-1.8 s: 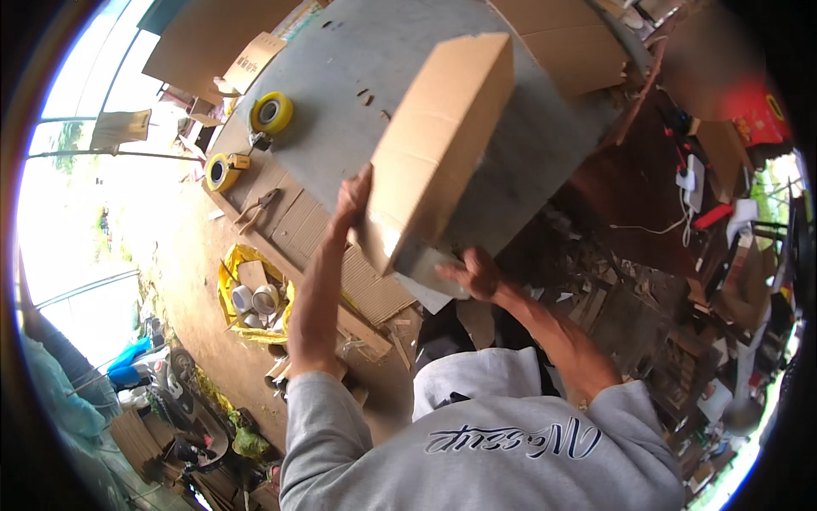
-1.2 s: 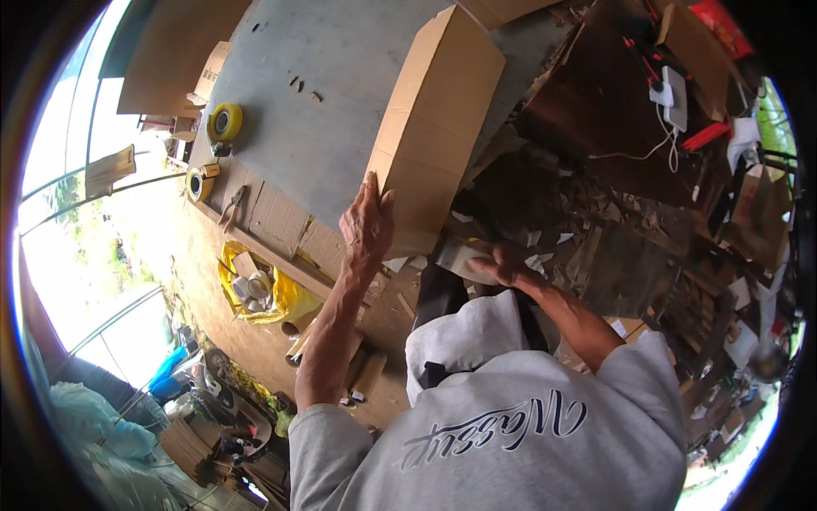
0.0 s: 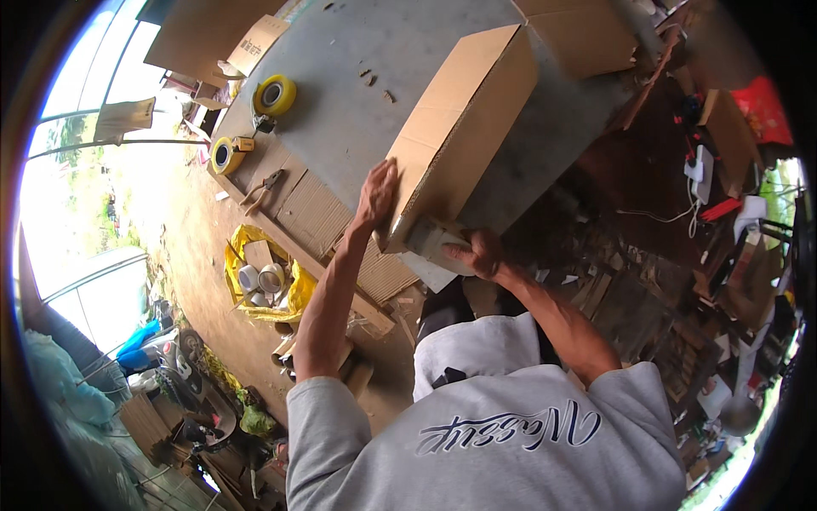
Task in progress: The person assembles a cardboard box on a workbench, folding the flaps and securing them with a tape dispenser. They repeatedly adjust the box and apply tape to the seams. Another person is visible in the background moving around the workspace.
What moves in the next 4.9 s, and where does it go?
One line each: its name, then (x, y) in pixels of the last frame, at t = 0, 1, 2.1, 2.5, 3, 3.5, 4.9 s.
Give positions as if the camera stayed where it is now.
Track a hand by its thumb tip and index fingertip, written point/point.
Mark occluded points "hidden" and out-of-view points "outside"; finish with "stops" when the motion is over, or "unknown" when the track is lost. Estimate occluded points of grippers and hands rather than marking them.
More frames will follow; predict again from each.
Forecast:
triangular cardboard box: (457, 138) (451, 133) (461, 130) (467, 133) (464, 130) (468, 115) (456, 137)
white tape dispenser: (440, 245) (464, 252) (519, 207) (524, 177) (506, 180) (498, 176) (510, 199)
left hand: (395, 171)/(393, 159) (419, 239)/(437, 217) (481, 168)/(481, 178) (426, 102)/(427, 102) (430, 113)/(431, 114) (457, 149)/(454, 115) (407, 113)/(400, 130)
right hand: (444, 249)/(447, 239) (456, 244)/(475, 252) (532, 211)/(535, 216) (534, 174)/(532, 182) (514, 179)/(517, 191) (503, 167)/(497, 173) (517, 193)/(510, 196)

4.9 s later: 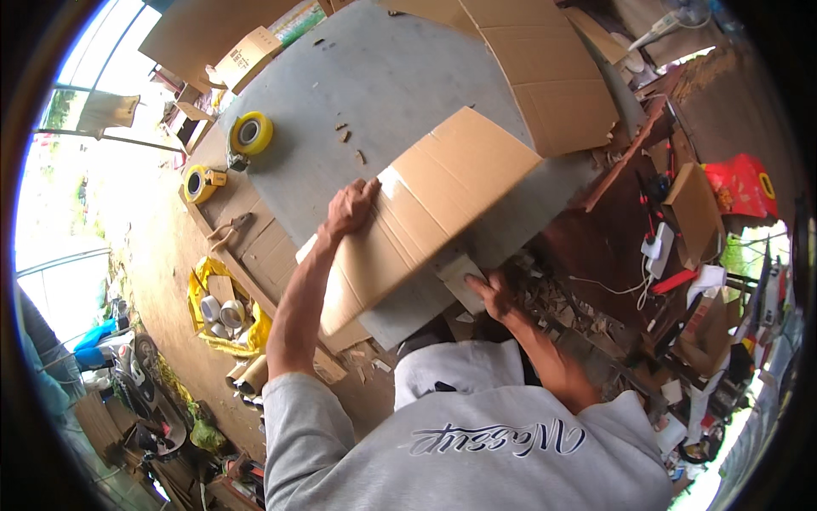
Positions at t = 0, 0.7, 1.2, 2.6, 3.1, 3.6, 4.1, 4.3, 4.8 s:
triangular cardboard box: (419, 211) (459, 253) (474, 269) (490, 277) (451, 244) (425, 208) (418, 200) (414, 201) (421, 202)
white tape dispenser: (462, 278) (477, 297) (504, 335) (515, 340) (496, 315) (436, 250) (443, 261) (441, 264) (558, 256)
left hand: (375, 181)/(366, 193) (419, 258)/(410, 239) (429, 278)/(424, 261) (443, 279)/(438, 263) (381, 212)/(372, 220) (378, 198)/(380, 180) (413, 237)/(435, 214) (417, 247)/(432, 226) (438, 258)/(451, 240)
right hand: (469, 277)/(463, 274) (474, 294)/(468, 286) (506, 338)/(500, 332) (517, 345)/(509, 337) (498, 318)/(492, 318) (436, 255)/(432, 248) (441, 258)/(442, 256) (433, 255)/(442, 271) (538, 253)/(547, 257)

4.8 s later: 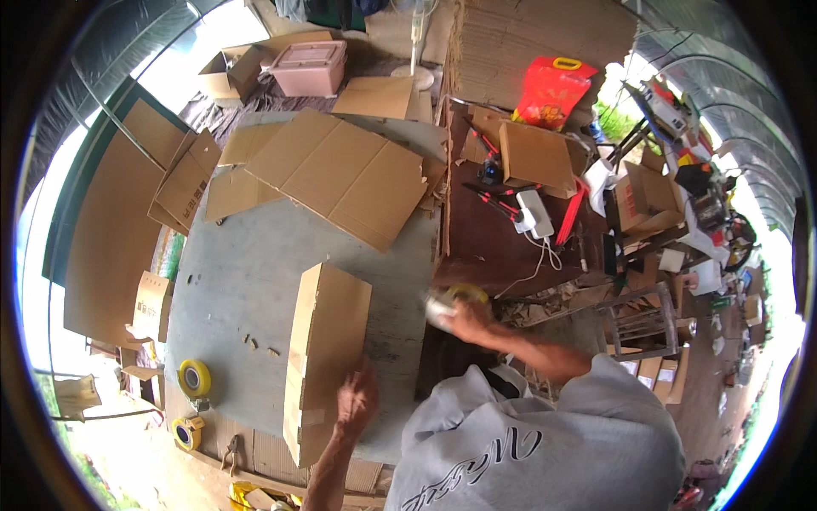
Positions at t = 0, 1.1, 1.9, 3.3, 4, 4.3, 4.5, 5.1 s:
triangular cardboard box: (327, 358) (347, 349) (334, 383) (328, 392) (331, 383) (326, 390) (333, 390) (321, 394)
white tape dispenser: (453, 308) (486, 230) stops
red and black knife: (495, 202) (494, 198) (383, 317) (360, 330) (402, 293) (373, 286) (397, 291) (357, 293)
left hand: (371, 383)/(368, 365) (343, 362)/(327, 341) (350, 328)/(341, 338) (351, 331)/(341, 342) (325, 398)/(295, 390) (328, 472)/(312, 481) (329, 461)/(326, 465) (303, 469)/(290, 466)
right hand: (441, 317)/(453, 312) (500, 212)/(500, 201) (386, 321)/(385, 321) (377, 330)/(376, 319) (394, 295)/(401, 299) (369, 288)/(378, 293) (394, 289)/(394, 292) (349, 296)/(361, 296)

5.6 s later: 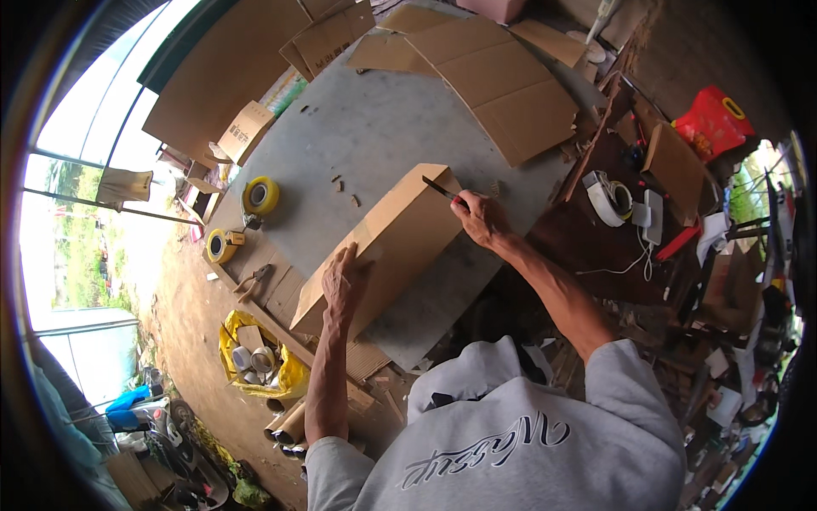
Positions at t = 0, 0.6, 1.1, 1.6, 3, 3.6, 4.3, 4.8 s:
triangular cardboard box: (380, 253) (379, 249) (383, 251) (371, 246) (390, 267) (378, 275) (359, 306) (356, 291)
red and black knife: (453, 198) (446, 192) (480, 216) (483, 199) (508, 163) (505, 177) stops
left hand: (368, 267)/(353, 247) (369, 270)/(355, 248) (327, 313)/(292, 316) (310, 328)/(294, 325) (319, 330)/(301, 318) (352, 327)/(334, 331) (294, 344)/(267, 292) (302, 343)/(278, 264)
right hand: (455, 204)/(462, 204) (460, 192)/(468, 193) (476, 214)/(477, 215) (470, 205)/(483, 213) (510, 168)/(517, 167) (448, 267)/(451, 258) (253, 301)/(262, 300) (280, 247)/(278, 253)

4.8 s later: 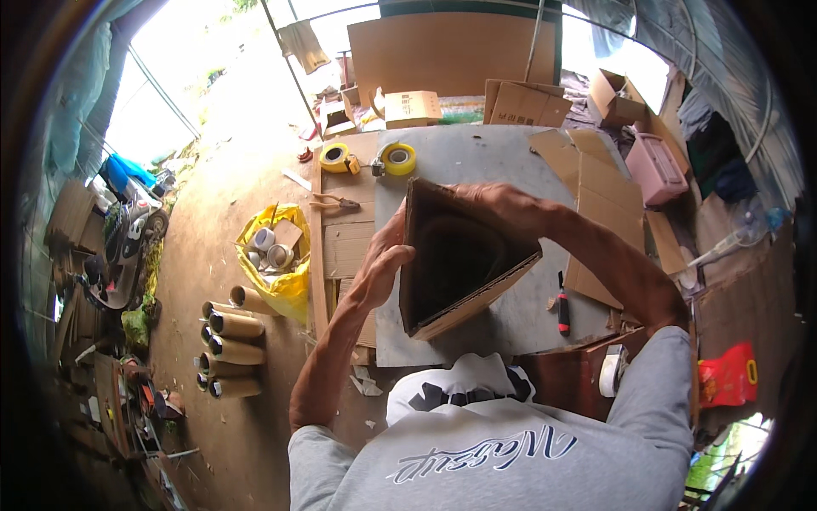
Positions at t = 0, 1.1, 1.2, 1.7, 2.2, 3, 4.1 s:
triangular cardboard box: (462, 259) (467, 276) stops
left hand: (411, 250)/(428, 200) (428, 260)/(428, 210) (429, 264)/(429, 215) (432, 261)/(428, 208) (442, 250)/(436, 194) (444, 250)/(445, 189) (426, 200)/(447, 189)
right hand: (454, 192)/(432, 195) (432, 201)/(423, 223) (429, 207)/(425, 226) (435, 218)/(433, 227) (445, 225)/(434, 223) (445, 230)/(429, 227) (509, 265)/(484, 249)

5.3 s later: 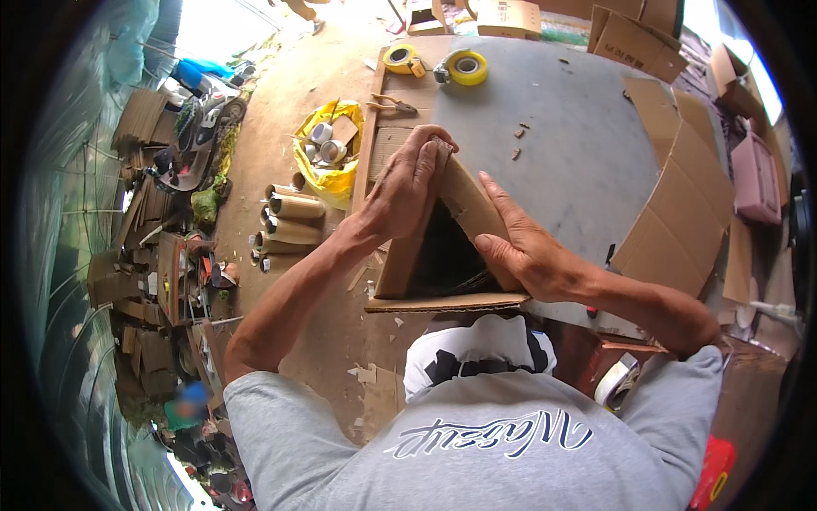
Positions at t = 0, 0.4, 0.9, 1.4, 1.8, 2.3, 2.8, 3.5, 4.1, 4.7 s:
triangular cardboard box: (444, 243) (447, 244) (458, 234) (463, 225) (468, 223) (443, 225) (455, 253) (468, 229) (462, 227) (458, 231)
left hand: (433, 141)/(454, 147) (440, 142)/(455, 143) (454, 140)/(460, 134) (455, 199)/(467, 165) (430, 219)/(441, 182) (419, 155)/(432, 158) (428, 144)/(428, 142) (466, 159)/(456, 159) (422, 161)/(423, 153) (480, 158)/(454, 162)
right hand: (477, 238)/(486, 180) (489, 325)/(496, 276) (494, 267)/(524, 249) (487, 266)/(515, 205) (489, 248)/(514, 203) (443, 274)/(498, 242) (399, 259)/(469, 241) (610, 373)/(627, 374) (614, 357)/(626, 364) unknown

